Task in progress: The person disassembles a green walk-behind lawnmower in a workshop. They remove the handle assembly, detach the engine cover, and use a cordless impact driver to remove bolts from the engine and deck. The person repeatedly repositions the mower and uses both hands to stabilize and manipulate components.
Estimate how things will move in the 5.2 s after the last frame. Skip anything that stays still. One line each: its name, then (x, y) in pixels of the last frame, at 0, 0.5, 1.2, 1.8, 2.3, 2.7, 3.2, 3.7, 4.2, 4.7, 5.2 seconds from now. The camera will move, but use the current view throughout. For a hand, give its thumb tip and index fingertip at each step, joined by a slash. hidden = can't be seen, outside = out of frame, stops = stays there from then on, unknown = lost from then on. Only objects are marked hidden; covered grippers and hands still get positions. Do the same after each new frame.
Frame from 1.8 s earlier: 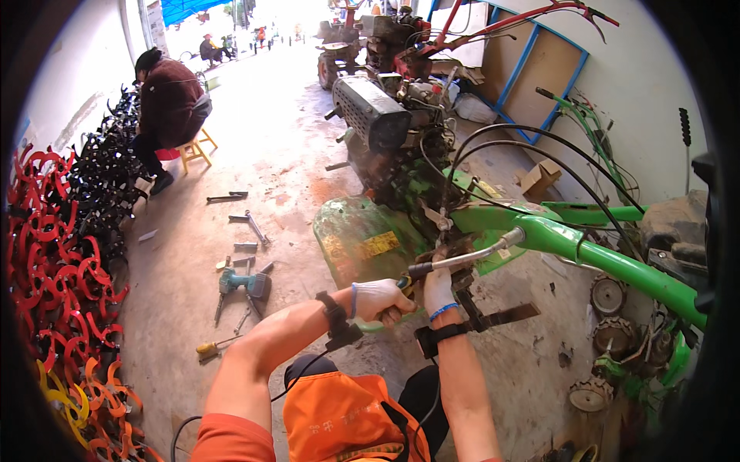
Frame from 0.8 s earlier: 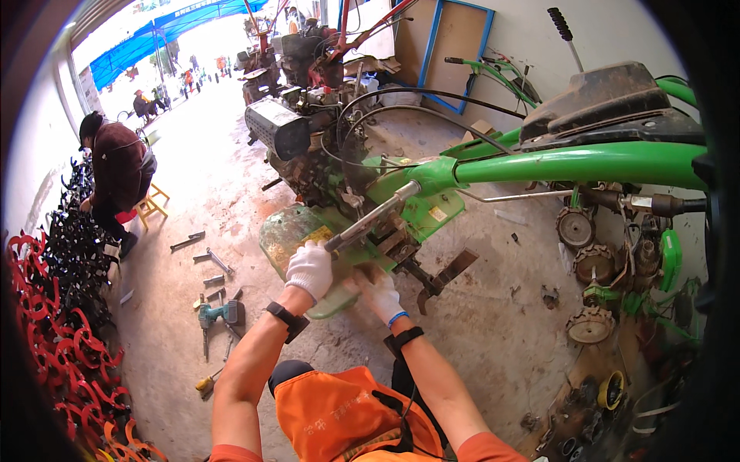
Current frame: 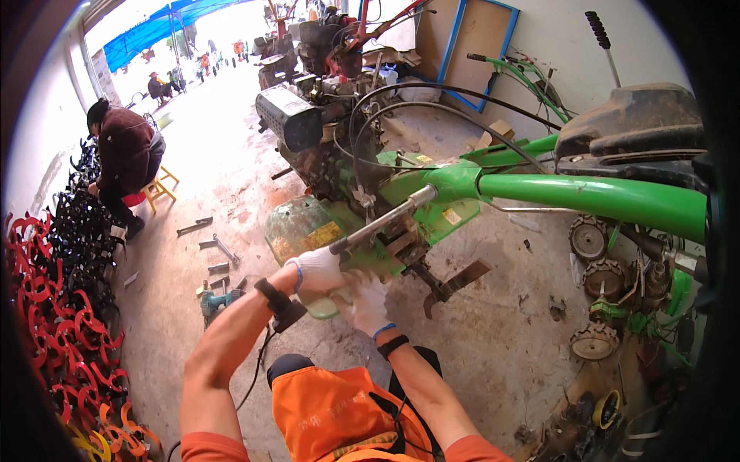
yellow-handled pliers: hidden hidden (368, 261) (330, 277) (281, 344) stops
green walk-behind mower: (361, 196) (361, 196) (361, 196) (361, 196) (361, 196) (361, 196) (361, 196) (361, 196) (370, 194) (379, 195) (378, 190)
left hand: (341, 282)/(338, 268) (343, 288)/(344, 265) (374, 285)/(371, 267) (329, 296)/(328, 290) (293, 351)/(277, 349) (281, 365)/(286, 361) outside unknown
right hand: (335, 298)/(342, 276) (334, 297)/(343, 274) (338, 303)/(344, 286) (362, 307)/(363, 290) (369, 343)/(372, 335) (448, 381)/(458, 360) (480, 389)/(483, 367) outside outside (558, 459)/(553, 453) (588, 403)/(578, 394)

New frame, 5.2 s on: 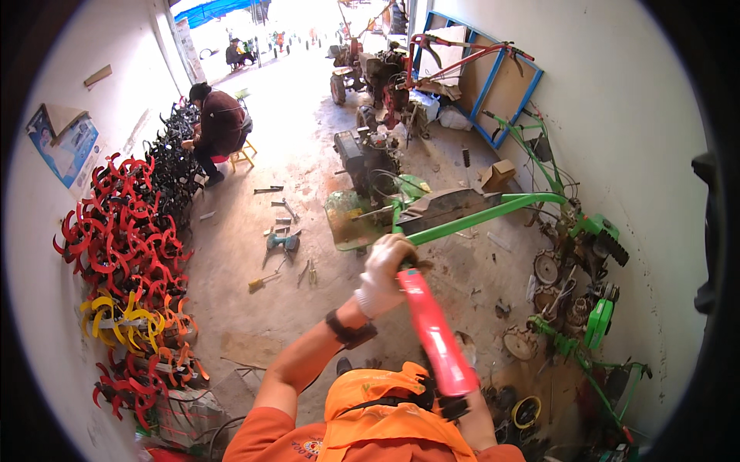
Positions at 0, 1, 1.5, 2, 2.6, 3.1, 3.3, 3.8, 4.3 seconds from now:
green walk-behind mower: (379, 202) (388, 199) (428, 196) (430, 182) (380, 196) stops
left hand: (423, 269)/(412, 259) (313, 267)/(316, 254) (389, 306)/(387, 301) (482, 346)/(476, 347) (498, 276)/(496, 276) (461, 218)/(460, 218) (446, 214)/(444, 215) (404, 196)/(399, 201) (404, 197)/(400, 198)
right hand: (457, 336)/(457, 334) (541, 223)/(525, 234) (551, 251)/(542, 257) (569, 254)/(554, 272) (487, 211)/(481, 216) (431, 194)/(425, 194) (408, 193)/(399, 189) (403, 195)/(401, 193) (408, 193)/(406, 192)

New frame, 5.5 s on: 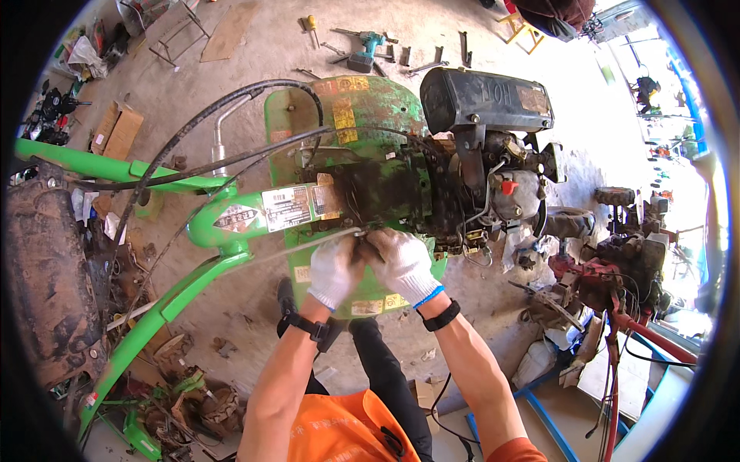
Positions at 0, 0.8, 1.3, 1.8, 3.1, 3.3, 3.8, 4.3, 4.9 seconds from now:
left hand: (359, 252)/(355, 245) (351, 260)/(351, 254) (343, 271)/(341, 262) (344, 300)/(344, 289) (429, 260)/(428, 237) (441, 272)/(440, 248) (445, 247)/(441, 243) (429, 218)/(418, 214) (450, 194)/(447, 185)
right hand: (364, 250)/(369, 242) (367, 251)/(378, 247) (369, 254)/(381, 253) (377, 301)/(383, 294) (383, 311)/(385, 304) (382, 310)/(383, 305) (381, 308)/(382, 303) (374, 309)/(376, 303) (368, 314)/(369, 310)

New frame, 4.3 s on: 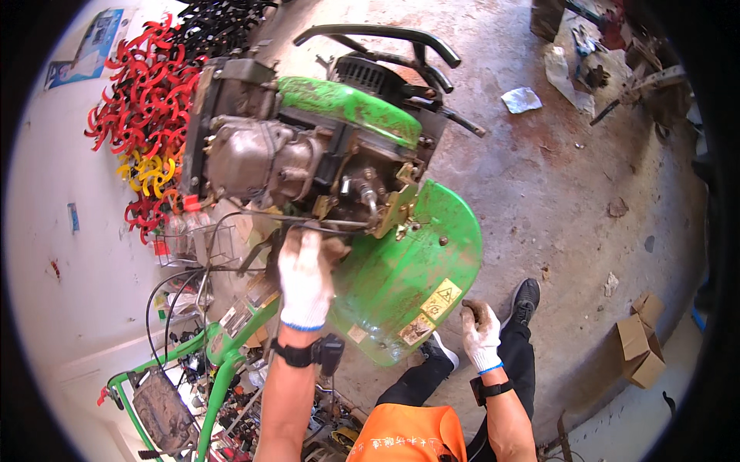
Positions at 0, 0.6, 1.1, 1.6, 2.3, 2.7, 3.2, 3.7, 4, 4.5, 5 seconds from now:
left hand: (315, 231)/(321, 232) (279, 209)/(284, 199) (240, 222)/(244, 207) (234, 172)/(251, 165) (232, 205)/(222, 193) (228, 207)/(221, 193) (234, 203)/(230, 185) (233, 193)/(222, 192) (235, 196)/(219, 189) (231, 202)/(225, 193) (197, 189)/(199, 174)
right hand: (466, 311)/(465, 303) (473, 317)/(473, 311) (463, 249)/(475, 223) (419, 163)/(427, 155) (406, 168)/(418, 165) (396, 168)/(404, 161) (382, 166)/(392, 161) (371, 194)/(397, 176) (462, 320)/(470, 306) (463, 341)/(469, 325) (465, 317)/(470, 302)

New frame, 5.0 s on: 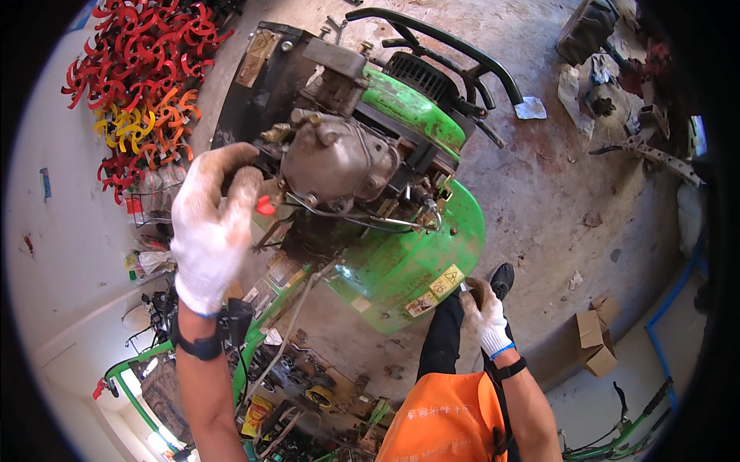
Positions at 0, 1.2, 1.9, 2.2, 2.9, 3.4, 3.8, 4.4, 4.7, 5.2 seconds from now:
left hand: (254, 181)/(256, 163) (304, 241)/(292, 207) (301, 231)/(289, 197) (289, 183)/(275, 140) (317, 156)/(301, 153) (335, 151)/(309, 147) (386, 310)/(366, 298) (423, 326)/(418, 322) (410, 332)/(406, 328) (388, 417)/(389, 413)
right hand: (462, 296)/(466, 284) (439, 247)/(447, 239) (436, 244)/(447, 240) (436, 245)/(445, 241) (428, 245)/(439, 238) (431, 237)/(443, 233) (448, 227)/(457, 219) (502, 176)/(503, 170) (494, 150)/(503, 138) (508, 218)/(513, 216)

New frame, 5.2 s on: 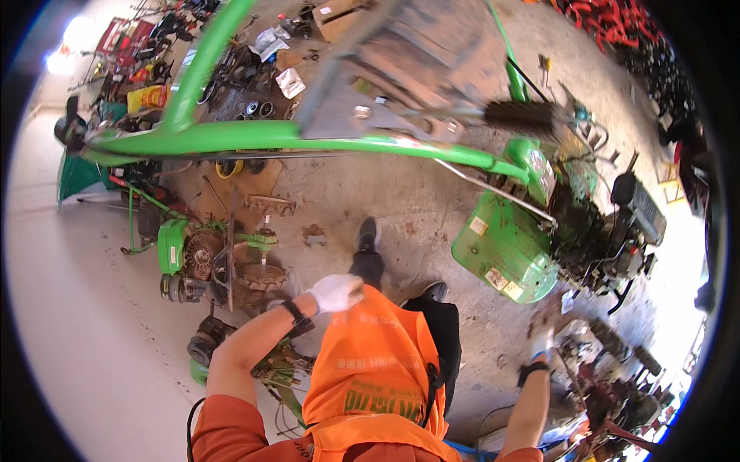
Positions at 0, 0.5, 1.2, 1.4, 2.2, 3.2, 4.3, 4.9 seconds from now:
left hand: (362, 296)/(358, 290) (284, 246)/(290, 247) (150, 112)/(182, 107) (126, 120)/(152, 135) (156, 143)/(164, 161) outside outside outside
right hand: (540, 313)/(537, 315) (479, 242)/(483, 237) (517, 203)/(494, 183) (513, 215)/(494, 199) (308, 237)/(298, 233) (374, 114)/(377, 120) (378, 65)/(366, 73) (514, 102)/(508, 116)

